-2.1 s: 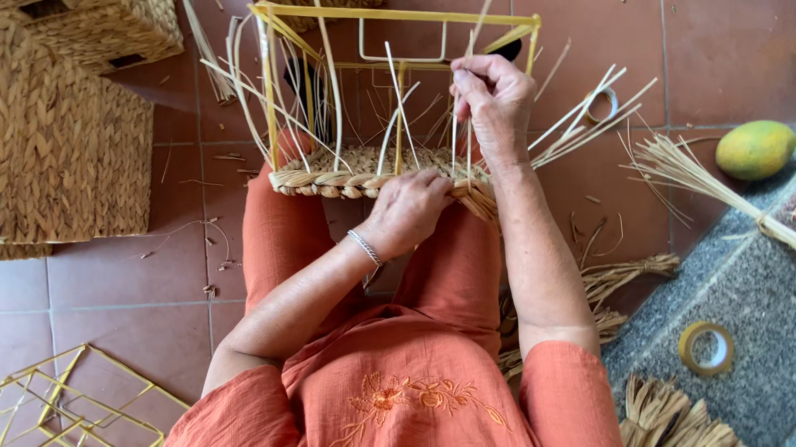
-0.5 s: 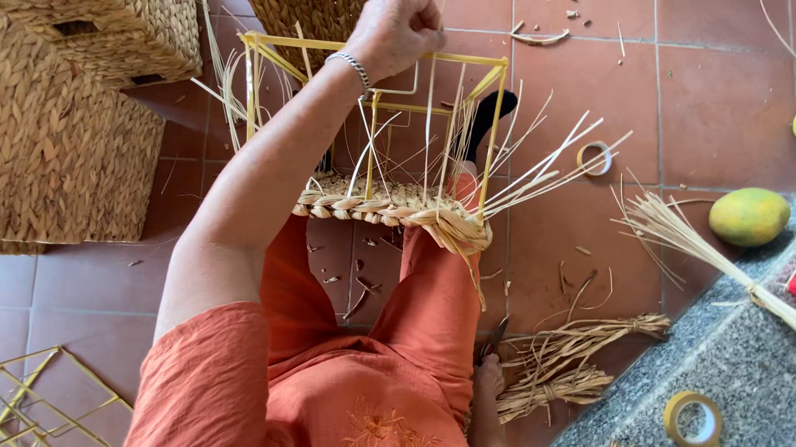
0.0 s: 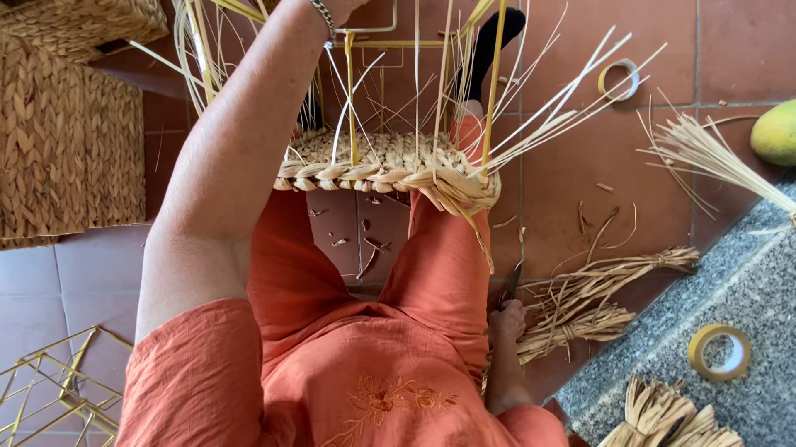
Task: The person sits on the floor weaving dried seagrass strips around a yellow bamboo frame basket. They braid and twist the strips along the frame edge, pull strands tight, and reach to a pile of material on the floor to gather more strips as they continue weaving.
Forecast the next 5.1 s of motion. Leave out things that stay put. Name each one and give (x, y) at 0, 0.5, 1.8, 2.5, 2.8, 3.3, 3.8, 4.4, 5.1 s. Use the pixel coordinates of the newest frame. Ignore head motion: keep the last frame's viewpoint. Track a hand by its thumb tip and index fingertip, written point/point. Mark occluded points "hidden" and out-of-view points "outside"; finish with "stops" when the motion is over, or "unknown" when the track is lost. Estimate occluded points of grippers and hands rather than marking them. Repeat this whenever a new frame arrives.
yellow-framed partly woven basket: hidden hidden (379, 98) (340, 111) (340, 111) (340, 111) (340, 111) (351, 87) (355, 91)
black metal scissors: (510, 289) (557, 284) outside (554, 218) (529, 288) (566, 365) (540, 332) hidden hidden
thin pale reed piece: hidden hidden outside (547, 190) (515, 287) hidden hidden hidden hidden
right hand: (492, 300)/(508, 292) (553, 275)/(552, 266) (458, 18)/outside (516, 225)/(543, 201) (505, 278)/(527, 265) (557, 363)/(567, 361) (523, 332)/(547, 323) (483, 206)/(507, 179) (472, 219)/(487, 217)

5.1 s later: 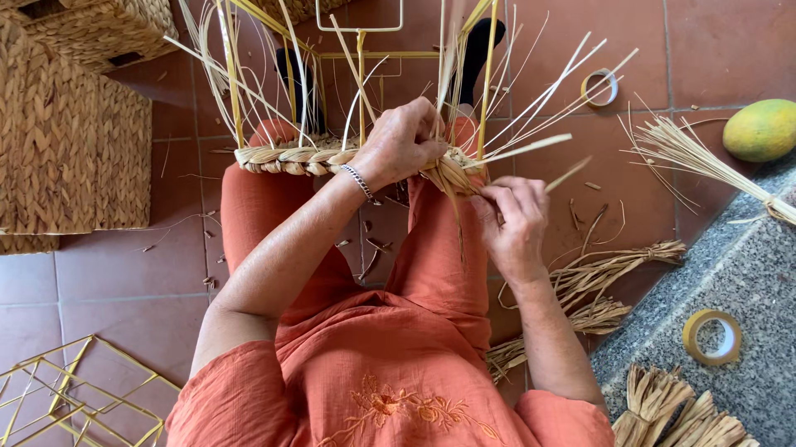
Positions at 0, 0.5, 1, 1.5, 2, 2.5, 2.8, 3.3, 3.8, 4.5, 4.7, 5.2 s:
yellow-framed partly woven basket: (358, 87) (360, 84) (357, 86) (356, 84) (357, 84) (354, 86) (350, 92) (354, 109) (354, 122) (353, 115) (352, 115) (350, 104)
left hand: (440, 147)/(432, 122) (444, 151)/(454, 138) (455, 172)/(457, 159) (451, 145)/(444, 140) (460, 160)/(456, 147) (456, 168)/(452, 158) (443, 179)/(437, 169) (423, 172)/(427, 170) (398, 166)/(398, 167) (406, 163)/(401, 167) (398, 163)/(394, 167) (378, 151)/(376, 157)
right hand: (472, 198)/(485, 195) (443, 206)/(458, 197) (512, 154)/(517, 142) (488, 140)/(486, 143) (465, 157)/(468, 151) (467, 159)/(487, 137) (461, 155)/(486, 154) (502, 223)/(523, 216) (658, 436)/(656, 434) (692, 441)/(698, 436) (649, 446)/(653, 440) outside/(657, 442)

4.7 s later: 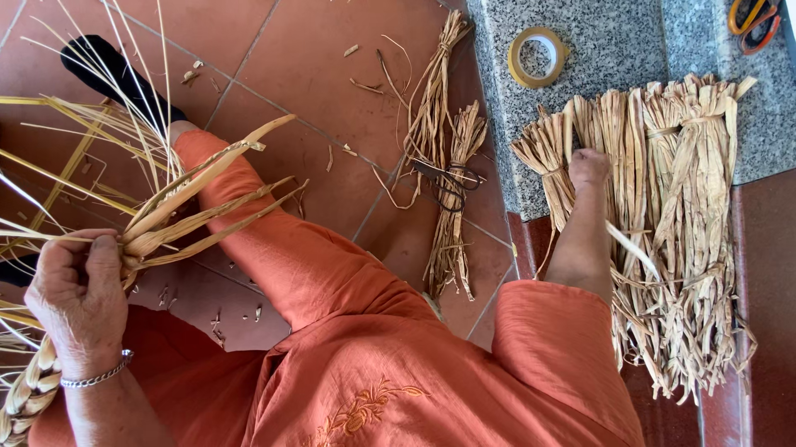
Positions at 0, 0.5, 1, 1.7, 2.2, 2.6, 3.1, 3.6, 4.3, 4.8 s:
yellow-framed partly woven basket: (60, 236) (68, 224) outside outside outside outside outside outside outside outside
dried seagrass strip: (609, 226) (601, 219) (569, 74) (161, 145) (153, 146) (168, 138) (183, 112) (164, 126) (105, 103) (132, 89)
left hand: (102, 237)/(108, 243) (88, 245)/(97, 249) (109, 217)/(99, 219) (162, 216)/(147, 203) (163, 208)/(149, 199) (137, 165)/(84, 138) (142, 158)/(149, 152) (137, 140)/(116, 141) (162, 149)/(163, 156) (165, 229)/(120, 206)
right hand: (577, 149)/(575, 142) (575, 155)/(578, 140) (557, 54)/(563, 46) (142, 171)/(151, 152) (145, 168)/(139, 145) (182, 161)/(169, 137) (231, 169)/(205, 152) (69, 69)/(48, 70) (134, 108)/(104, 99) (164, 96)/(168, 112)

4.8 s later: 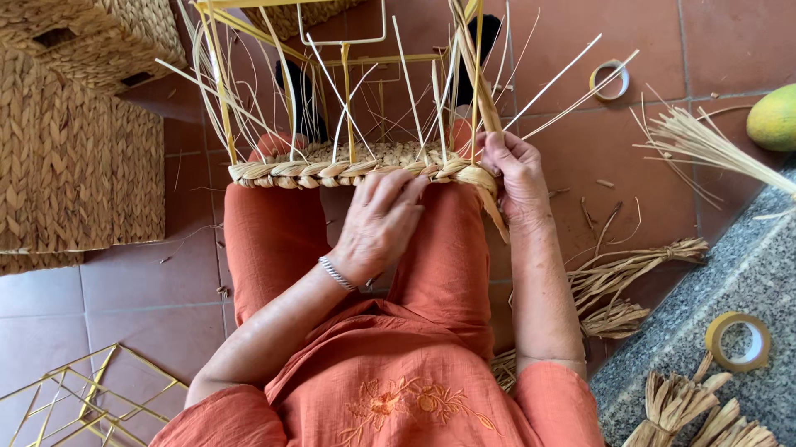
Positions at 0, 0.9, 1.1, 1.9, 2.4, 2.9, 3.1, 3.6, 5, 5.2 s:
yellow-framed partly woven basket: (348, 99) (371, 95) (383, 91) (364, 95) (331, 95) (274, 95) (270, 119) (355, 103) (396, 102) (393, 99)
dried seagrass strip: (488, 112) (592, 201) (576, 189) (561, 204) (485, 216) (354, 213) (354, 240) (378, 255) (398, 206) (371, 107)
left hand: (415, 209)/(424, 179) (317, 198)/(322, 181) (261, 167)/(250, 151) (401, 185)/(408, 169) (450, 131)/(443, 146) (225, 106)/(222, 100) (181, 169)/(177, 160) (226, 184)/(225, 175) (316, 192)/(318, 188) (320, 185)/(316, 181)
right hand: (499, 135)/(484, 139) (617, 181)/(599, 190) (628, 185)/(605, 190) (618, 193)/(590, 194) (513, 220)/(497, 208) (440, 161)/(444, 158) (418, 149)/(425, 147) (504, 115)/(509, 96) (301, 217)/(298, 222) (311, 213)/(307, 200)

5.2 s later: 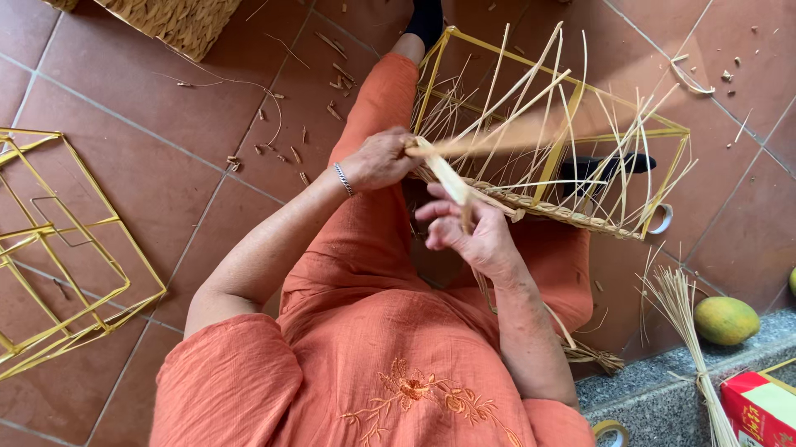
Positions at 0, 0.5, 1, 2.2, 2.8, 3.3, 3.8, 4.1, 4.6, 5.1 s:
dried seagrass strip: (522, 134) (511, 59) (525, 60) (581, 173) (526, 229) (508, 256) (509, 245) (499, 223) (505, 228) (509, 231)
left hand: (419, 158)/(416, 150) (430, 144)/(422, 141) (429, 144)/(414, 131) (422, 168)/(432, 151) (427, 159)/(421, 155) (422, 155)/(423, 149) (420, 158)/(424, 138) (420, 166)/(427, 156) (423, 162)/(431, 159) (412, 190)/(434, 177)
right hand: (448, 214)/(433, 187) (424, 202)/(430, 183) (427, 174)/(429, 164) (433, 161)/(441, 146) (439, 179)/(442, 182) (449, 195)/(444, 184) (586, 271)/(573, 268) (462, 269)/(476, 237) (412, 233)/(431, 205) (477, 220)/(481, 206)

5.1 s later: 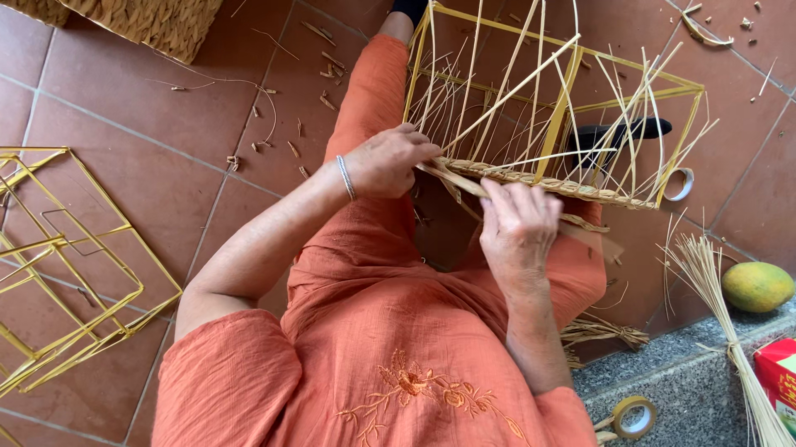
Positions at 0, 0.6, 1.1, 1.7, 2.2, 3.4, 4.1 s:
dried seagrass strip: (516, 205) (519, 107) (563, 115) (556, 182) (550, 237) (503, 206) (500, 65)
left hand: (413, 171)/(434, 156) (429, 152)/(428, 134) (438, 152)/(438, 143) (429, 169)/(432, 163) (439, 138)/(430, 128) (431, 156)/(451, 145) (443, 156)/(445, 147)
right hand: (481, 196)/(484, 181) (440, 158)/(446, 147) (443, 170)/(442, 159) (448, 168)/(466, 154) (446, 178)/(461, 183) (455, 222)/(467, 204) (480, 167)/(485, 156)

